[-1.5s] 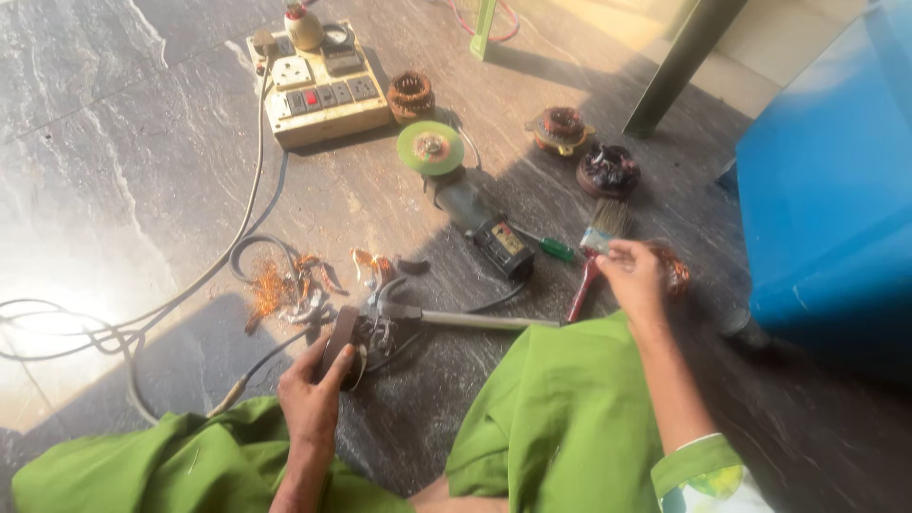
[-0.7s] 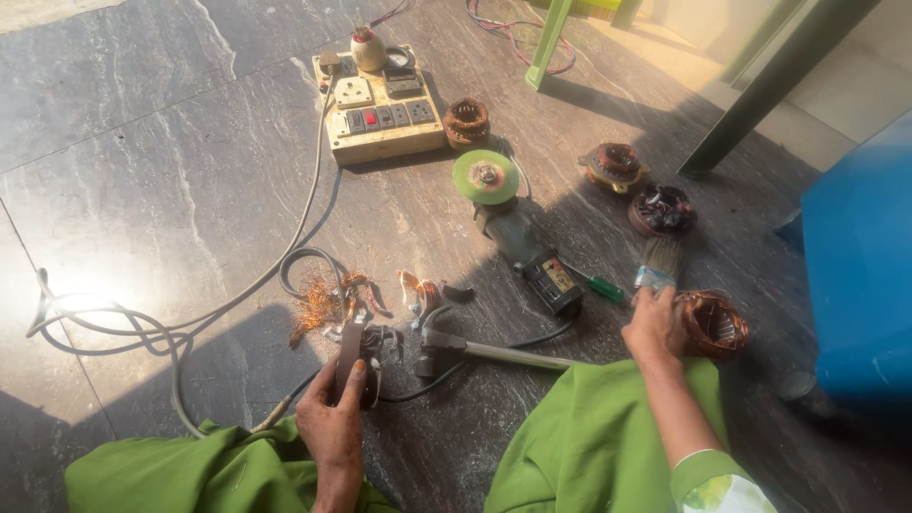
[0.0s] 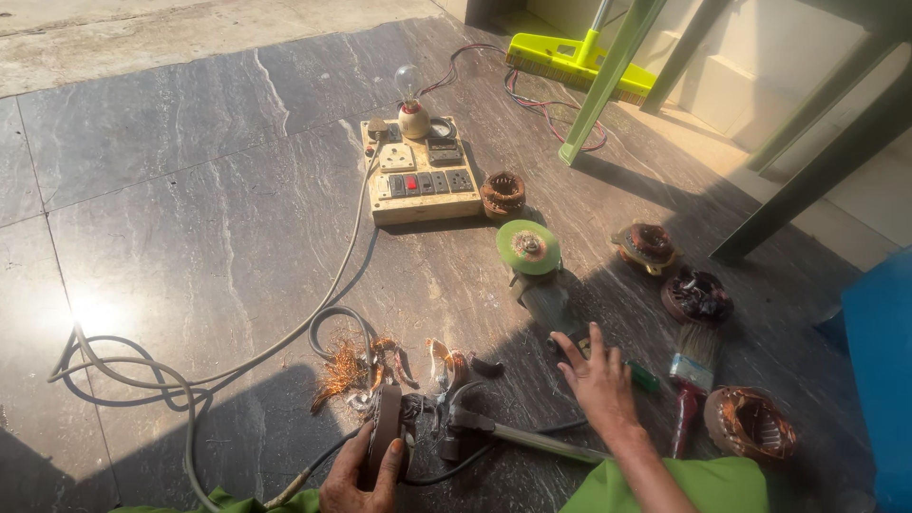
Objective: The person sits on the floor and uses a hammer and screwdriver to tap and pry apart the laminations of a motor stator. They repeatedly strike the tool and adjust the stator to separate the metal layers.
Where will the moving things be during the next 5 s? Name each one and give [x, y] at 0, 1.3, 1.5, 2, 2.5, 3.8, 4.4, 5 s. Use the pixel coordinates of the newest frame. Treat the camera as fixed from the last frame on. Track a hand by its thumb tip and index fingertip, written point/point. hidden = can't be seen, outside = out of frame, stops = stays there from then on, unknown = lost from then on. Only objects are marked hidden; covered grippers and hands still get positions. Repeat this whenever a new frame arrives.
motor stator with white slot insulation: [388, 432] [416, 426] [401, 410] [413, 398] [441, 434] [414, 446] [423, 446] [444, 470]
rusty brown stator core: [503, 195] [512, 268] [531, 361] [460, 494] [472, 507] [472, 507] [473, 509] hidden
left hand: [393, 443]/[372, 423] [421, 439]/[401, 420] [403, 413]/[385, 396] [434, 424]/[406, 392] [467, 485]/[457, 443] [437, 507]/[433, 465] outside/[448, 476] outside/[470, 496]
right hand: [554, 359]/[548, 322] [539, 258]/[541, 250] [571, 342]/[567, 326] outside/[455, 490] [528, 501]/[528, 479] [483, 459]/[483, 399] [481, 485]/[473, 429] outside/[484, 442]

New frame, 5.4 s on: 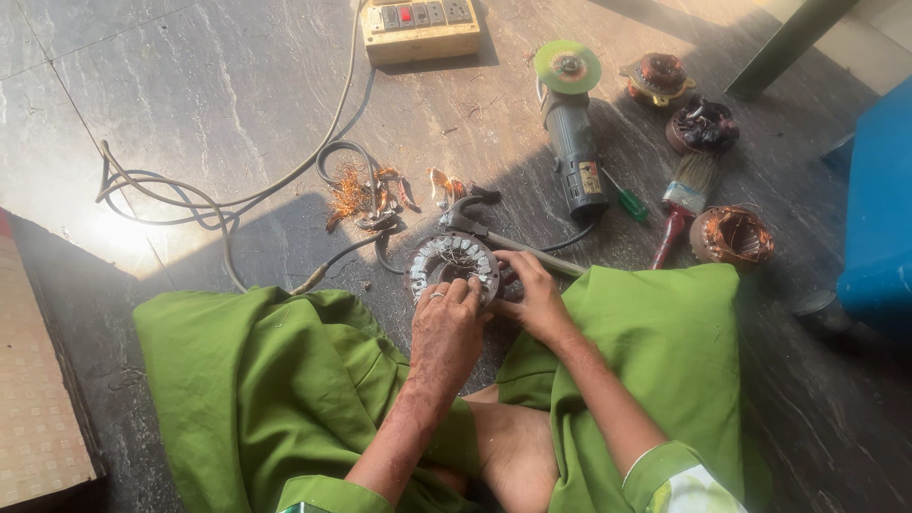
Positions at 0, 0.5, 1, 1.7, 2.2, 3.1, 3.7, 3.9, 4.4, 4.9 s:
motor stator with white slot insulation: [455, 274] [457, 286] [456, 262] [457, 248] [459, 245] [444, 246] [452, 243] stops
green-handled screwdriver: [627, 200] [627, 200] [625, 202] [575, 248] [557, 243] [506, 230] [477, 223] [469, 223] [476, 218] [496, 212]
claw hammer with metal handle: [516, 247] [516, 247] [516, 247] [516, 247] [516, 247] [516, 247] [516, 247] [513, 253] [547, 204] [662, 215]
left hand: [486, 316]/[475, 278] [494, 333]/[473, 288] [461, 311]/[472, 271] [456, 294]/[475, 255] [459, 293]/[479, 253] [492, 291]/[477, 244] [494, 256]/[493, 245] [486, 255]/[489, 247] [487, 254]/[489, 245] [496, 249]/[498, 233]
right hand: [491, 306]/[493, 256] [541, 255]/[542, 230] [606, 197]/[619, 193] [595, 264]/[585, 237] [577, 257]/[562, 234] [467, 225]/[482, 216] [530, 188]/[529, 174] [511, 272]/[512, 243] [531, 205]/[539, 204] [661, 248]/[643, 213]

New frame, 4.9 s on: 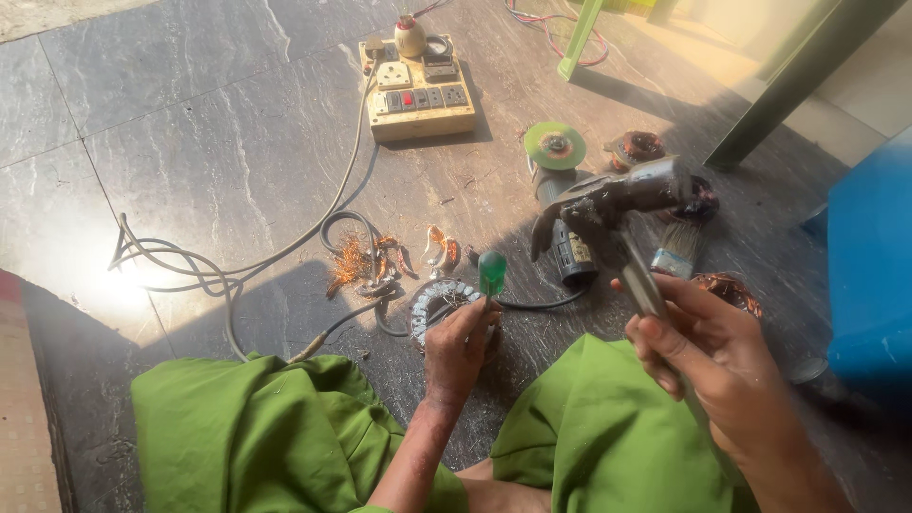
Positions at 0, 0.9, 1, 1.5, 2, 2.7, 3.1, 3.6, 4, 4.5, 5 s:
green-handled screwdriver: [490, 281] [506, 284] [511, 286] [499, 276] [492, 272] [518, 291] [498, 281] [494, 288] [403, 288] [433, 279] [434, 271]
claw hammer with metal handle: [644, 292] [650, 296] [661, 289] [674, 263] [656, 272] [657, 312] [696, 310] [652, 309] [560, 325] [553, 335] [556, 339]
left hand: [491, 315]/[493, 299] [498, 313]/[502, 302] [498, 313]/[503, 302] [500, 317]/[504, 303] [494, 315]/[497, 303] [499, 327]/[506, 310] [492, 322]/[499, 310] [491, 323]/[497, 313] [461, 304]/[475, 303] [468, 309]/[477, 308] [470, 308]/[475, 305]
right hand: [647, 321]/[629, 286] [625, 311]/[629, 241] [637, 304]/[643, 234] [643, 278]/[646, 202] [616, 282]/[620, 214] [608, 312]/[595, 249] [631, 296]/[636, 221] [608, 313]/[615, 243] [544, 332]/[557, 290] [541, 350]/[552, 313] [544, 352]/[555, 317]

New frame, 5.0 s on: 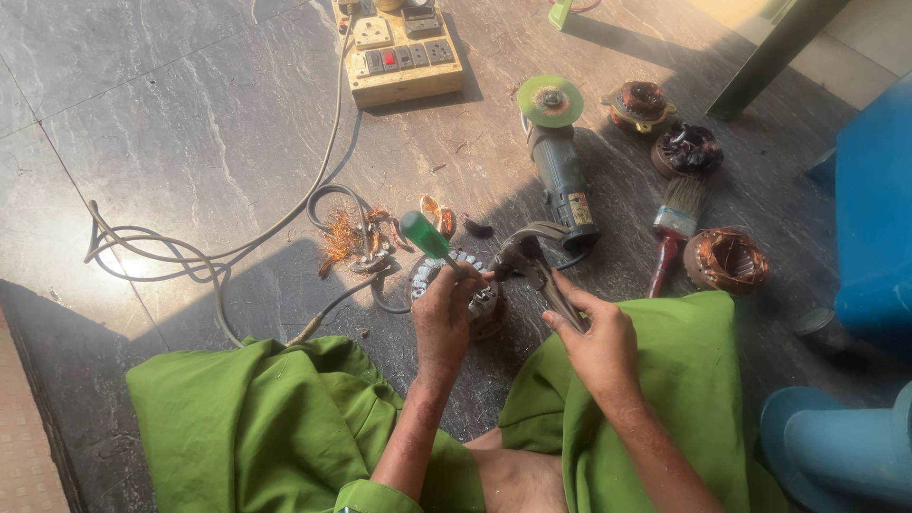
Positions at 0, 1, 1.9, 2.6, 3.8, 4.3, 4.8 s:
green-handled screwdriver: [430, 241] [490, 253] [483, 242] [478, 240] [497, 245] [473, 226] [537, 264]
claw hammer with metal handle: [560, 304] [654, 253] [705, 214] [706, 208] [694, 201] [652, 265] [668, 236]
left hand: [470, 278]/[475, 274] [486, 282]/[493, 267] [482, 282]/[490, 268] [484, 284]/[490, 274] [493, 290]/[499, 276] [489, 288]/[495, 274] [506, 293]/[509, 278]
right hand: [547, 317]/[557, 281] [611, 254]/[581, 179] [636, 225]/[630, 128] [637, 223]/[632, 130] [660, 234]/[661, 158] [616, 274]/[590, 209] [634, 239]/[614, 160]

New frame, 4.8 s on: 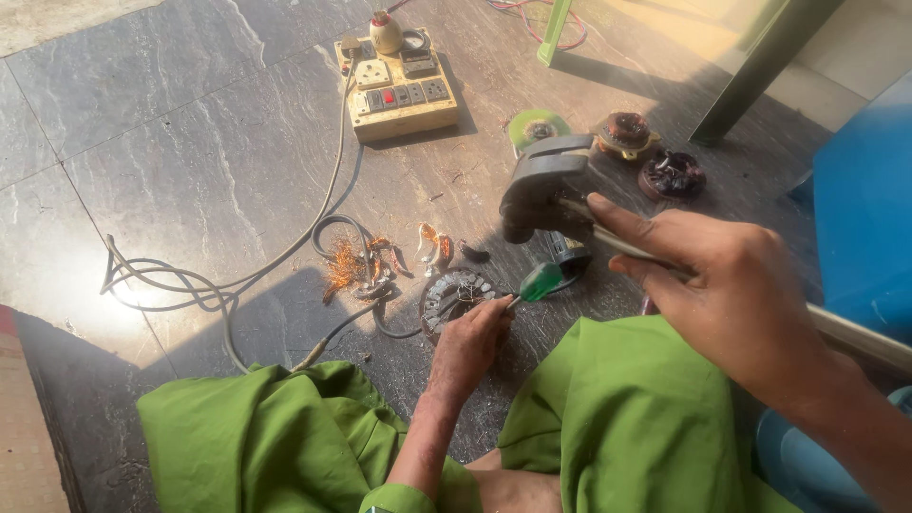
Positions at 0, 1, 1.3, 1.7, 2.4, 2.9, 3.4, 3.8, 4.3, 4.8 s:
green-handled screwdriver: [533, 288] [505, 261] [499, 259] [529, 274] [509, 264] [557, 290] [524, 266] [490, 260] [519, 267] [495, 260]
claw hammer with metal handle: [648, 259] [699, 215] [680, 228] [645, 271] [652, 292] [643, 291] [655, 292] [650, 281] [641, 249] [659, 248]
right hand: [618, 262]/[595, 192] [632, 233]/[632, 145] [638, 245]/[629, 162] [622, 286]/[609, 219] [634, 296]/[619, 224] [611, 297]/[595, 233] [619, 285]/[605, 211] [621, 282]/[605, 235] [596, 247]/[574, 171] [623, 260]/[608, 183]

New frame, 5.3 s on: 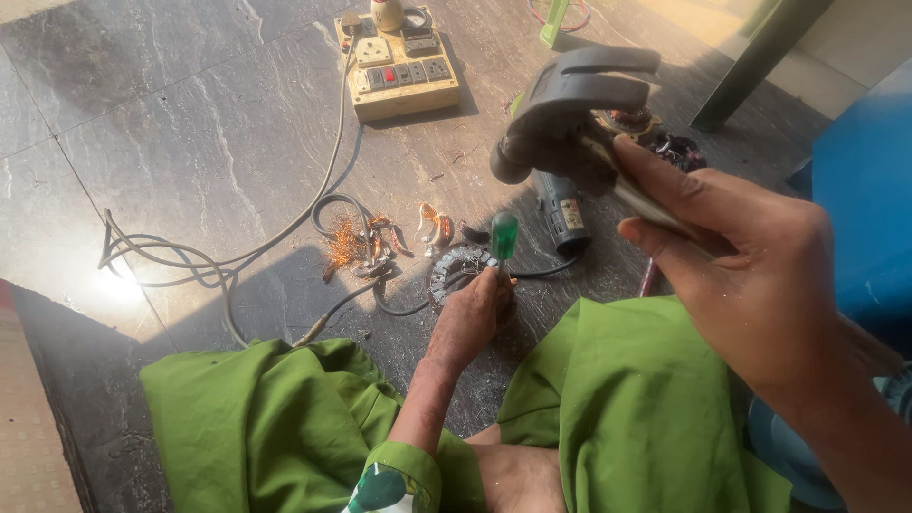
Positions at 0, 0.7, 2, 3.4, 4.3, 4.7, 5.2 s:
motor stator with white slot insulation: [465, 279] [465, 279] [465, 279] [464, 292] [449, 298] [415, 296] [401, 292]
green-handled screwdriver: [502, 244] [528, 256] [472, 251] [406, 293] [414, 257] [378, 240] [365, 244]
claw hammer with metal handle: [670, 221] [655, 256] [585, 310] [536, 343] stops
left hand: [503, 292]/[501, 283] [510, 292]/[507, 287] [492, 285]/[505, 254] [389, 288]/[394, 272] [433, 294]/[410, 285] [398, 289]/[398, 269] [385, 284]/[387, 270]
right hand: [638, 244]/[638, 165] [611, 257]/[589, 180] [560, 290]/[564, 256] [439, 345]/[483, 262] [487, 341]/[514, 250] [468, 316]/[509, 228] [485, 365]/[490, 324]

